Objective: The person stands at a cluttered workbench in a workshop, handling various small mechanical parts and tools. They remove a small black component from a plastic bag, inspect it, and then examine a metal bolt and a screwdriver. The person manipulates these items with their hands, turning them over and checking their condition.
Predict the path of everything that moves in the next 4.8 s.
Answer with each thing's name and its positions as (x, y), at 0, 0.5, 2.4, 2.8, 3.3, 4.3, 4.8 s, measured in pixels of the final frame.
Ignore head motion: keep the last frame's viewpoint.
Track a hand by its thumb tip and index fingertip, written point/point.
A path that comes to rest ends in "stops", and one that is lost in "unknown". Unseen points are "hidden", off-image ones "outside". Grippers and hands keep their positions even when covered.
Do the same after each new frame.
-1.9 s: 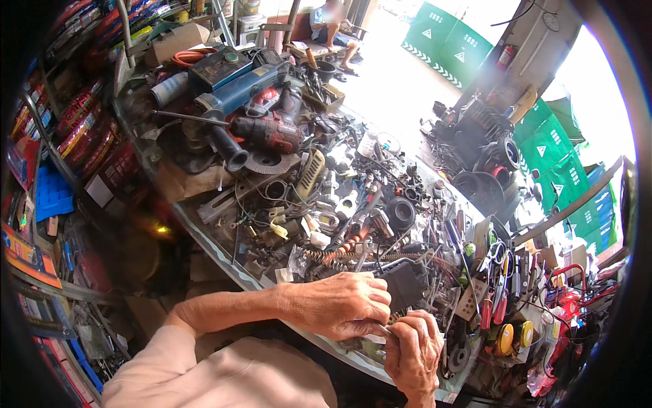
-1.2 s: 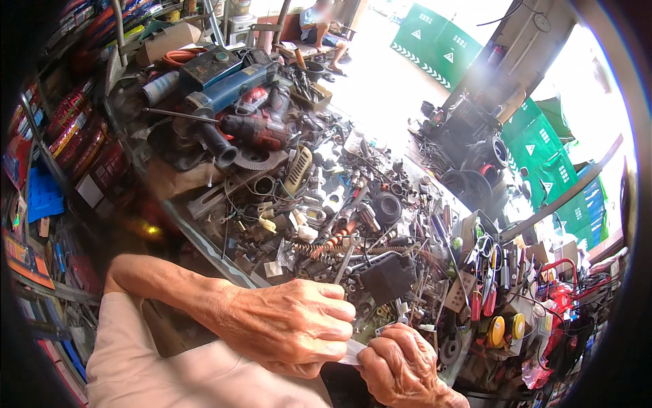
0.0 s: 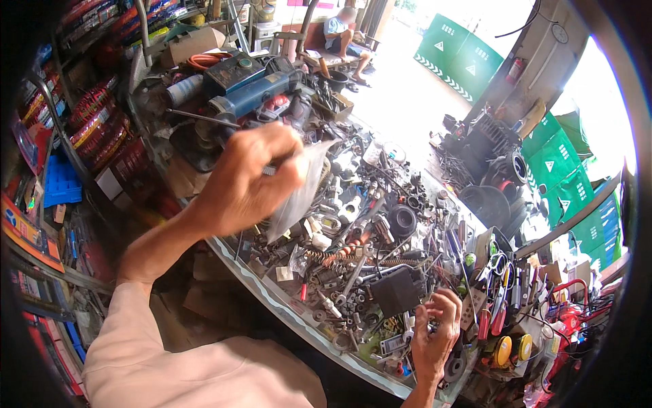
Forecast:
clear plastic bag: (298, 194) (310, 156) stops
small black component: (432, 325) (423, 306) (414, 305) (412, 305) (412, 305) (404, 327) (408, 330)
bolt-like metal spark plug: hidden hidden hidden (340, 225) (351, 218) (390, 295) (393, 302)
left hand: (301, 164)/(288, 166) (283, 133)/(284, 124) (340, 244)/(336, 230) (342, 234)/(337, 229) (342, 216)/(350, 210) (389, 297)/(392, 285) (390, 309)/(396, 294)
right hand: (423, 307)/(432, 300) (417, 292)/(421, 287) (408, 296)/(417, 287) (407, 296)/(416, 287) (408, 297)/(415, 288) (391, 313)/(402, 299) (395, 312)/(403, 305)

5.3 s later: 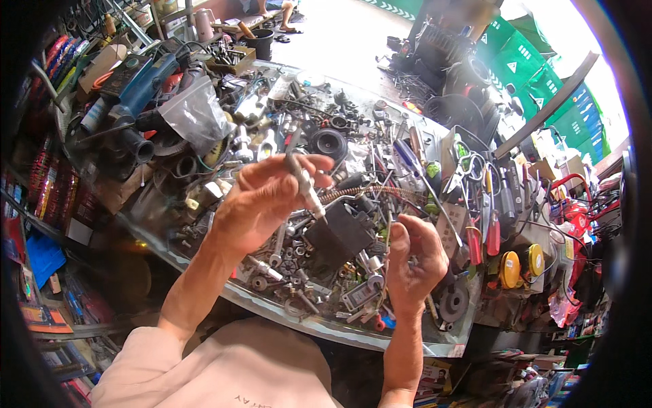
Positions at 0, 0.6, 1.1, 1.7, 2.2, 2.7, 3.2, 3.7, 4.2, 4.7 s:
bolt-like metal spark plug: (305, 185) (289, 189) (282, 185) (266, 180) (261, 172) (257, 165) (272, 179) hidden hidden hidden
black rectangular box: (340, 235) (362, 219) (376, 215) stops
silver wrench: (279, 243) (279, 243) (279, 243) (279, 243) (296, 231) (315, 218) (395, 260) (491, 392) hidden hidden
left hand: (291, 181)/(311, 163) (276, 171)/(304, 169) (275, 177)/(286, 166) (255, 165)/(273, 155) (307, 237)/(324, 214) (239, 157)/(258, 144) (251, 171)/(272, 159) (301, 191)/(318, 179) (401, 251)/(410, 244) (405, 276)/(409, 270)
right hand: (391, 228)/(403, 218) (365, 231)/(398, 205) (347, 241)/(357, 226) (331, 271)/(317, 253) (291, 246)/(306, 232) (325, 242)/(320, 242) (371, 291)/(375, 276) (475, 394)/(474, 388) outside unknown

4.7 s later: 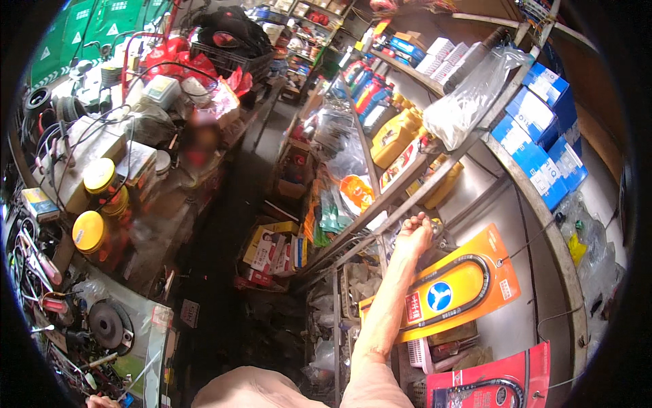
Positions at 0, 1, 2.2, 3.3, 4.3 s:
left hand: (89, 384)/(88, 370) outside outside unknown
right hand: (428, 217)/(423, 215) (429, 217)/(418, 209) (185, 248)/(181, 261) unknown

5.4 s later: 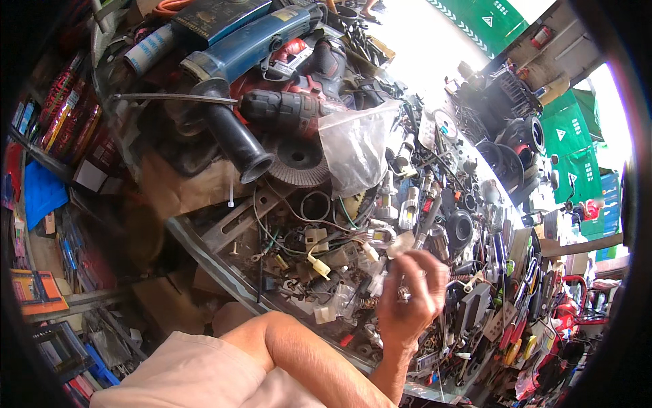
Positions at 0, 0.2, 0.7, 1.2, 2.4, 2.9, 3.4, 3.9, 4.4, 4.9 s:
right hand: (390, 274)/(400, 254) (341, 298)/(329, 256) (351, 309)/(351, 291) (371, 273)/(383, 248) (372, 252)/(378, 238) (373, 243)/(381, 230) (366, 239)/(389, 207) (394, 220)/(414, 208) (399, 231)/(406, 212) (416, 224)/(403, 206)

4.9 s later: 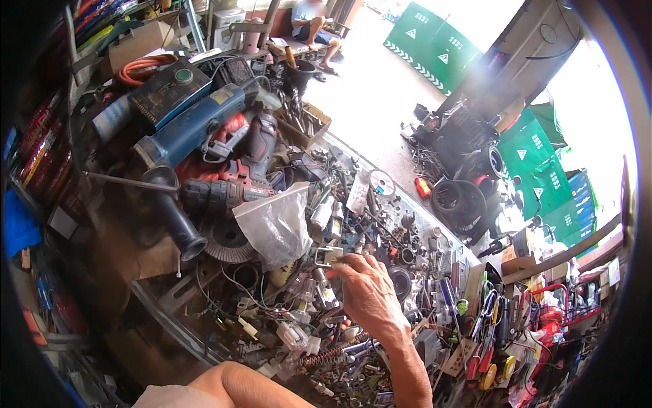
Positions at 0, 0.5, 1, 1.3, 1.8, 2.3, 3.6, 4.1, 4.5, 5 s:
clear plastic bag: (275, 224) (275, 224) (275, 224) (275, 224) (237, 293) (216, 322) (227, 267) stops
black ignition coil with cable: hidden hidden hidden hidden hidden hidden (322, 186) (331, 219) (332, 240) (335, 257)
right hand: (350, 284)/(335, 269) (355, 235)/(353, 226) (337, 248)/(319, 224) (311, 242)/(312, 211) (276, 327)/(261, 301) (258, 327)/(243, 312) (341, 190)/(339, 173) (345, 221)/(349, 219) (351, 240)/(335, 242) (330, 273)/(338, 245)

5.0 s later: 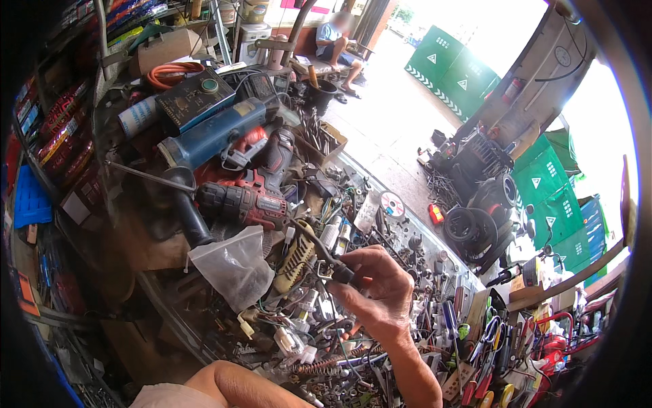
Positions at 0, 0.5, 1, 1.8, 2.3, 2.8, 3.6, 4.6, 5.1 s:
black ignition coil with cable: (338, 268) (342, 265) (344, 274) (311, 256) hidden hidden hidden hidden hidden
right hand: (332, 283)/(342, 257) (360, 267)/(330, 255) (370, 272)/(324, 265) (313, 251)/(304, 267) (347, 227)/(364, 213) (350, 221)/(365, 224) (323, 215)/(320, 213) (332, 333)/(344, 315) (363, 313)/(377, 294)

